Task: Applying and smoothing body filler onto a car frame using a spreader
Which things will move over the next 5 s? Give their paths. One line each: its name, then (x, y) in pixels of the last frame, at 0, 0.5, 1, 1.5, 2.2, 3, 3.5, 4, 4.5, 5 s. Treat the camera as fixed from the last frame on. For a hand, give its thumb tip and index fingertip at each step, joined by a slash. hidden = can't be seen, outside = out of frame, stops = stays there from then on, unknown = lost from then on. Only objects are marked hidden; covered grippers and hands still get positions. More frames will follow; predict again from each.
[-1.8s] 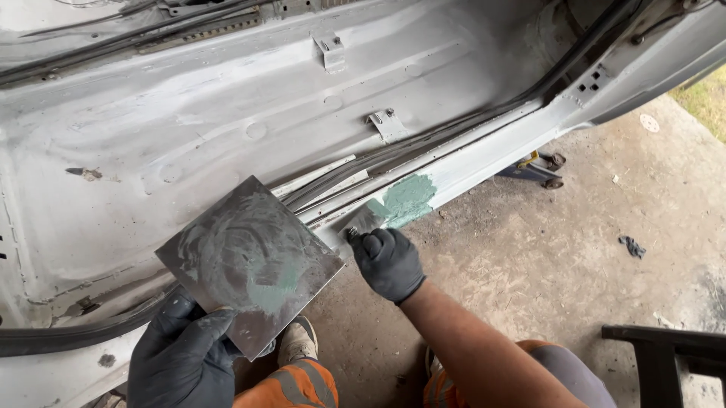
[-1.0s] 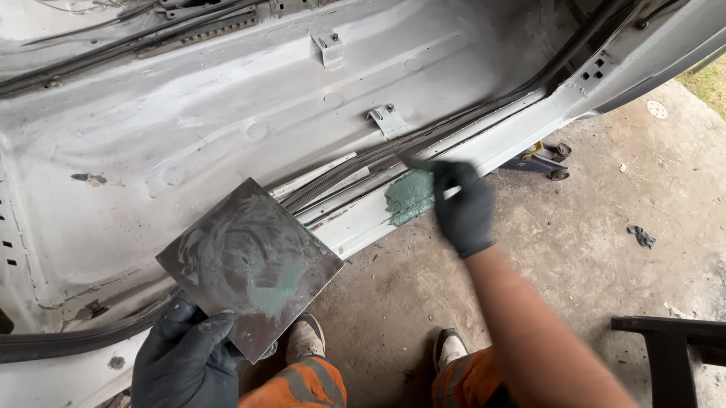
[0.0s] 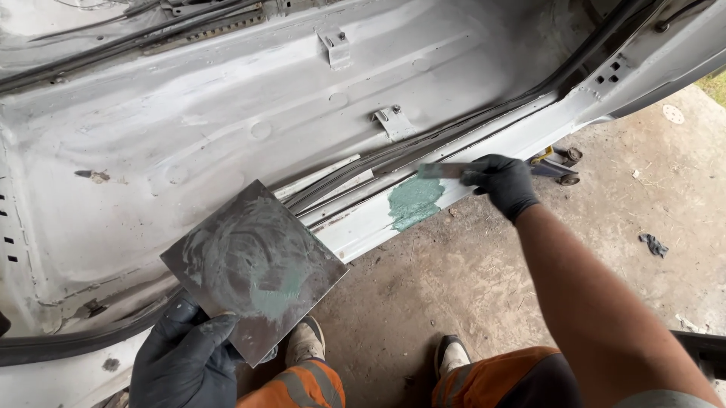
square metal mixing board: (254, 269) (257, 269) (272, 261) (261, 264) (252, 273) (248, 271) (243, 272) stops
metal filler spreader: (448, 171) (448, 170) (485, 180) (415, 197) (397, 206) (423, 190) (425, 185) (418, 196) (380, 220) (360, 233)
left hand: (232, 319)/(202, 287) (236, 321)/(207, 282) (249, 312)/(231, 286) (241, 316)/(220, 288) (227, 328)/(197, 297) (226, 326)/(196, 291) (222, 327)/(202, 285) (218, 328)/(191, 294) (220, 328)/(187, 307) (218, 331)/(182, 314)
right hand: (464, 174)/(467, 169) (470, 171)/(469, 166) (488, 184)/(486, 180) (413, 217)/(413, 197) (383, 218)/(390, 225) (414, 207)/(422, 205) (418, 201)/(424, 204) (414, 216)/(412, 202) (377, 230)/(378, 209) (348, 259)/(345, 247)

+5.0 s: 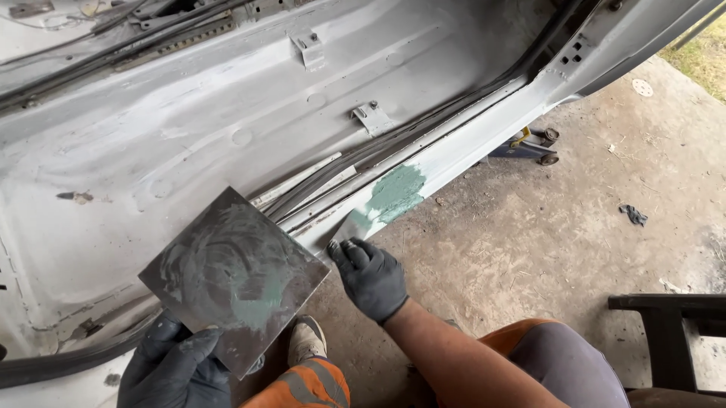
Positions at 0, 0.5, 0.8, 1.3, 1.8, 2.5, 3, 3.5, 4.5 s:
square metal mixing board: (234, 278) (241, 277) (254, 268) (262, 267) (255, 269) (254, 274) (258, 276) (252, 277) (251, 279)
metal filler spreader: (351, 230) (419, 186) (437, 203) (356, 237) (354, 232) (410, 194) (411, 184) (422, 176) (411, 181)
left hand: (219, 336)/(182, 322) (221, 333)/(191, 300) (235, 328)/(204, 313) (241, 325)/(208, 304) (236, 326)/(205, 303) (231, 330)/(197, 317) (238, 329)/(209, 301) (229, 330)/(194, 315) (226, 330)/(192, 312)
right hand: (341, 257)/(337, 245) (435, 176)/(442, 180) (433, 182)/(437, 199) (350, 260)/(354, 268) (343, 266)/(347, 256) (424, 184)/(427, 183) (424, 173)/(432, 173) (433, 166)/(438, 165) (423, 172)/(429, 173)

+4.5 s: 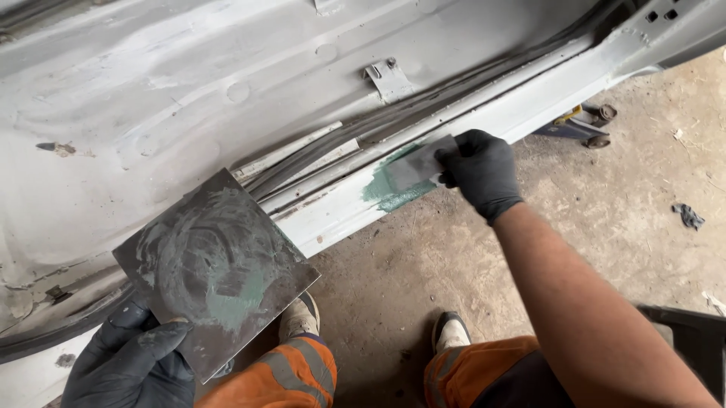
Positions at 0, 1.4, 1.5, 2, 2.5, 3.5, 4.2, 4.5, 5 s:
square metal mixing board: (216, 270) (239, 266) (247, 264) (216, 266) (209, 272) (224, 271) (224, 270) (225, 268) (232, 270)
metal filler spreader: (422, 163) (467, 172) (424, 183) (352, 203) (369, 206) (448, 155) (450, 152) (448, 149) (455, 154)
left hand: (180, 329)/(142, 305) (209, 329)/(174, 309) (213, 320)/(180, 294) (192, 332)/(152, 319) (185, 334)/(151, 323) (196, 326)/(160, 296) (194, 326)/(156, 296) (196, 328)/(163, 306) (193, 327)/(179, 312)
right hand: (438, 154)/(444, 156) (465, 162)/(469, 178) (418, 188)/(421, 200) (360, 221)/(355, 222) (401, 213)/(398, 215) (463, 147)/(471, 146) (465, 144)/(472, 143) (463, 143)/(471, 142) (471, 148)/(478, 146)

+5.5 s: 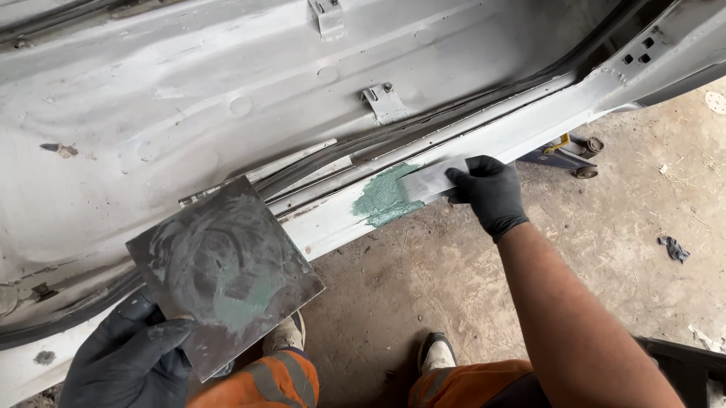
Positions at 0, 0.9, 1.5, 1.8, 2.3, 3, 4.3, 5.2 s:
square metal mixing board: (225, 272) (228, 270) (243, 262) (237, 264) (251, 259) (254, 259) (244, 259) (251, 265)
metal filler spreader: (434, 179) (455, 178) (407, 196) (458, 175) (439, 198) (454, 199) (453, 186) (472, 183)
left hand: (185, 327)/(155, 304) (192, 319)/(172, 290) (201, 315)/(170, 300) (201, 316)/(170, 300) (216, 307)/(201, 284) (220, 309)/(206, 283) (209, 310)/(183, 297) (215, 313)/(202, 302)
right hand: (452, 173)/(460, 170) (470, 174)/(483, 173) (430, 192)/(437, 187) (473, 193)/(488, 188) (457, 207)/(475, 201) (464, 212)/(482, 205) (466, 190)/(477, 183) (484, 178)/(496, 176)

